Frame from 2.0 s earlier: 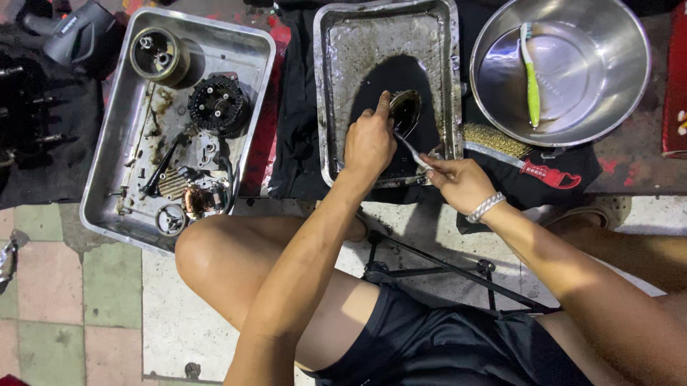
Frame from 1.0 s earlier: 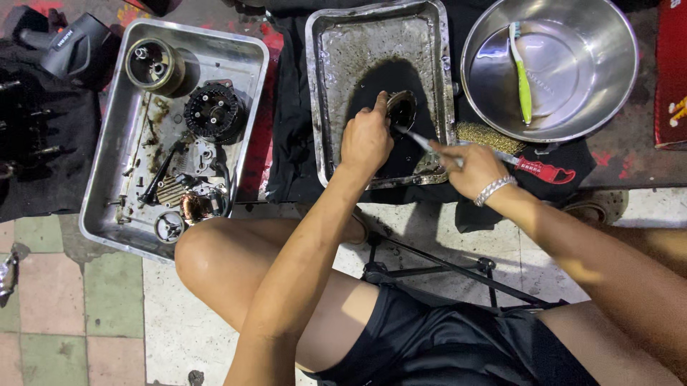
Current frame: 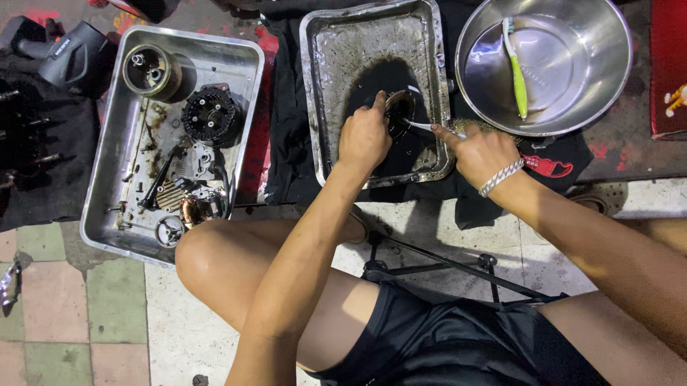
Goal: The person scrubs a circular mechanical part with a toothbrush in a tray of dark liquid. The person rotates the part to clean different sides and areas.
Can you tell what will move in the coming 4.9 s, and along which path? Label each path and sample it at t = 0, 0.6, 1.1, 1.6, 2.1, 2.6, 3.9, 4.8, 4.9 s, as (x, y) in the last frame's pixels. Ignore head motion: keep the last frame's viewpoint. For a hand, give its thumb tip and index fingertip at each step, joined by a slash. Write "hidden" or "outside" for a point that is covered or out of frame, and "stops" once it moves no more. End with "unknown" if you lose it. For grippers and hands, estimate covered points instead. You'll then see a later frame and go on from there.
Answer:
round brass-colored metal gear part: (399, 110) (399, 110) (401, 110) (380, 113) (379, 114) (381, 110) (386, 109) stops
white-gray toothbrush with dark bristles: (432, 128) (437, 129) (430, 144) (429, 154) (419, 137) (418, 131) (405, 149) (418, 139) (422, 125)
left hand: (383, 121)/(382, 91) (383, 122)/(381, 90) (384, 123)/(381, 92) (376, 120)/(360, 94) (370, 121)/(368, 91) (371, 139)/(369, 83) stops
right hand: (466, 145)/(438, 128) (470, 152)/(445, 128) (447, 165)/(437, 146) (446, 174)/(433, 154) (432, 153)/(424, 136) (439, 153)/(423, 134) (422, 157)/(411, 158) (431, 151)/(426, 141) (449, 139)/(430, 123)

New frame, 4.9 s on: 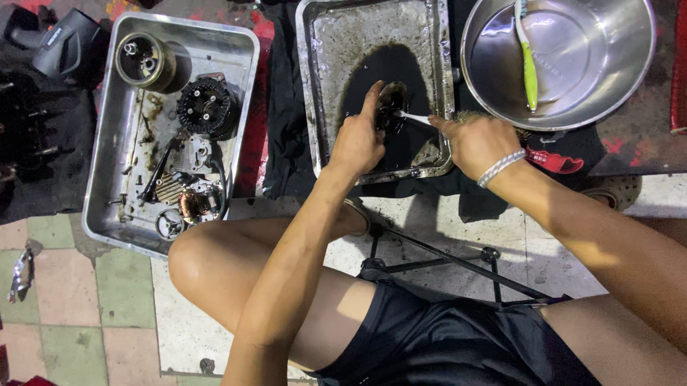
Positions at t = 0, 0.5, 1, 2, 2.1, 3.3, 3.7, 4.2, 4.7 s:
round brass-colored metal gear part: (391, 105) (392, 106) (390, 107) (379, 119) (380, 118) (384, 117) stops
white-gray toothbrush with dark bristles: (427, 120) (417, 146) (418, 147) (398, 126) (398, 126) (397, 124) (403, 111) (402, 99) (405, 118)
left hand: (377, 139)/(375, 78) (376, 138)/(376, 77) (378, 136)/(372, 82) (362, 129)/(352, 100) (362, 128)/(351, 100) (365, 126)/(359, 99) (361, 129)/(361, 96) (362, 126)/(362, 92) (366, 125)/(362, 95)
right hand: (455, 136)/(436, 119) (426, 157)/(421, 147) (427, 156)/(417, 144) (408, 135)/(402, 125) (410, 136)/(403, 125) (419, 150)/(399, 121) (428, 125)/(403, 104) (425, 104)/(405, 94) (422, 125)/(409, 114)

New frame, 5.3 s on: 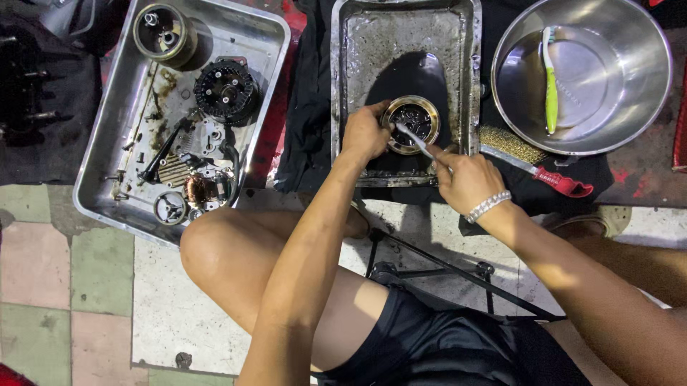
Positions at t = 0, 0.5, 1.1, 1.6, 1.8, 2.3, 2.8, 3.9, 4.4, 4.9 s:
round brass-colored metal gear part: (410, 124) (413, 130) (416, 134) (417, 136) (418, 137) (420, 139) (416, 142) (417, 137) (416, 138) (421, 135)
white-gray toothbrush with dark bristles: (424, 148) (428, 131) (432, 132) (435, 132) (441, 135) (436, 123) (432, 116) (446, 139) (453, 137) (459, 140)
left hand: (391, 125)/(389, 98) (390, 128)/(392, 107) (393, 128)/(395, 108) (393, 127)/(400, 108) (395, 128)/(403, 108) (397, 126)/(405, 107) (399, 126)/(409, 109) (396, 122)/(398, 109) (395, 127)/(401, 107) (399, 124)/(401, 115)
right hand: (439, 165)/(431, 150) (441, 133)/(436, 127) (444, 133)/(442, 133) (458, 136)/(451, 135) (450, 138)/(442, 134) (473, 124)/(448, 124) (476, 104)/(440, 108) (480, 158)/(456, 139) (489, 153)/(460, 135) (497, 159)/(463, 136)

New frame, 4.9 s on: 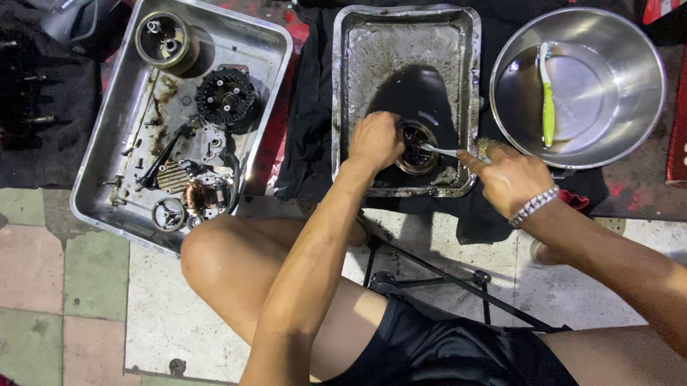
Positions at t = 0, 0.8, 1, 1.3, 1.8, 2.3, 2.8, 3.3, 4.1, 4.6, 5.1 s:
round brass-colored metal gear part: (415, 148) (418, 153) (419, 153) (420, 153) (423, 156) (420, 155) (419, 157) (419, 153) (432, 166) (421, 165) (398, 130)
white-gray toothbrush with dark bristles: (453, 153) (457, 144) (457, 149) (458, 145) (458, 146) (456, 148) (456, 158) (451, 168) (468, 192) (465, 190) (470, 180)
left hand: (394, 136)/(396, 128) (401, 140)/(404, 128) (401, 140)/(402, 132) (403, 142)/(405, 131) (407, 144)/(408, 134) (407, 144)/(407, 134) (407, 146)/(408, 135) (404, 148)/(412, 132) (424, 177)/(424, 166) (412, 188)/(421, 172) (383, 128)/(375, 123)
right hand: (489, 172)/(456, 149) (483, 153)/(465, 144) (492, 151)/(462, 147) (481, 150)/(462, 145) (490, 155)/(460, 148) (494, 155)/(462, 146) (485, 165)/(465, 160) (477, 176)/(459, 168) (477, 205)/(469, 186) (476, 203)/(467, 184) (479, 194)/(471, 174)

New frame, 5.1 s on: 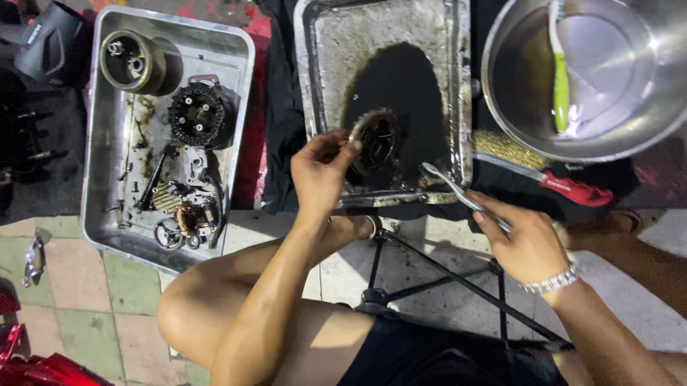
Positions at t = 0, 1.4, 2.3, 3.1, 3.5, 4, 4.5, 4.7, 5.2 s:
round brass-colored metal gear part: (375, 142) (410, 148) (410, 146) (417, 169) (420, 174) (425, 166) (400, 158) (373, 137) (376, 137)
white-gray toothbrush with dark bristles: (464, 197) (465, 208) (459, 137) (426, 123) (414, 124) (422, 114) (424, 98) (457, 124) (402, 178)
left hand: (355, 144)/(348, 136) (362, 156)/(373, 163) (381, 168)/(387, 167) (389, 193)/(402, 172) (401, 200)/(408, 187) (399, 193)/(379, 158) (381, 157)/(380, 138) (361, 152)/(348, 135) (362, 157)/(353, 134)
right hand: (473, 216)/(466, 189) (467, 221)/(464, 199) (457, 177)/(451, 193) (422, 160)/(436, 165) (417, 161)/(429, 158) (432, 141)/(433, 155) (439, 125)/(444, 134) (470, 147)/(471, 131) (419, 192)/(412, 176)

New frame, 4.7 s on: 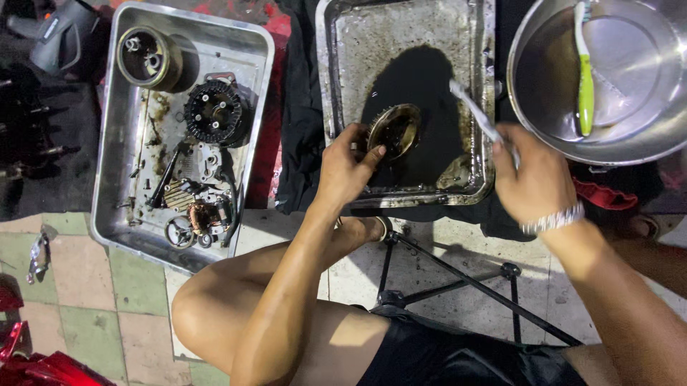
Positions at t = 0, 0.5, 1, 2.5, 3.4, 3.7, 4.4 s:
white-gray toothbrush with dark bristles: (483, 120) (423, 175) (431, 163) (434, 161) (433, 161) (436, 165) (435, 158)
right hand: (497, 145)/(498, 127) (441, 190)/(433, 173) (458, 179)/(445, 165) (451, 172)/(441, 158) (453, 175)/(443, 160) (456, 175)/(444, 163) (457, 177)/(450, 162)

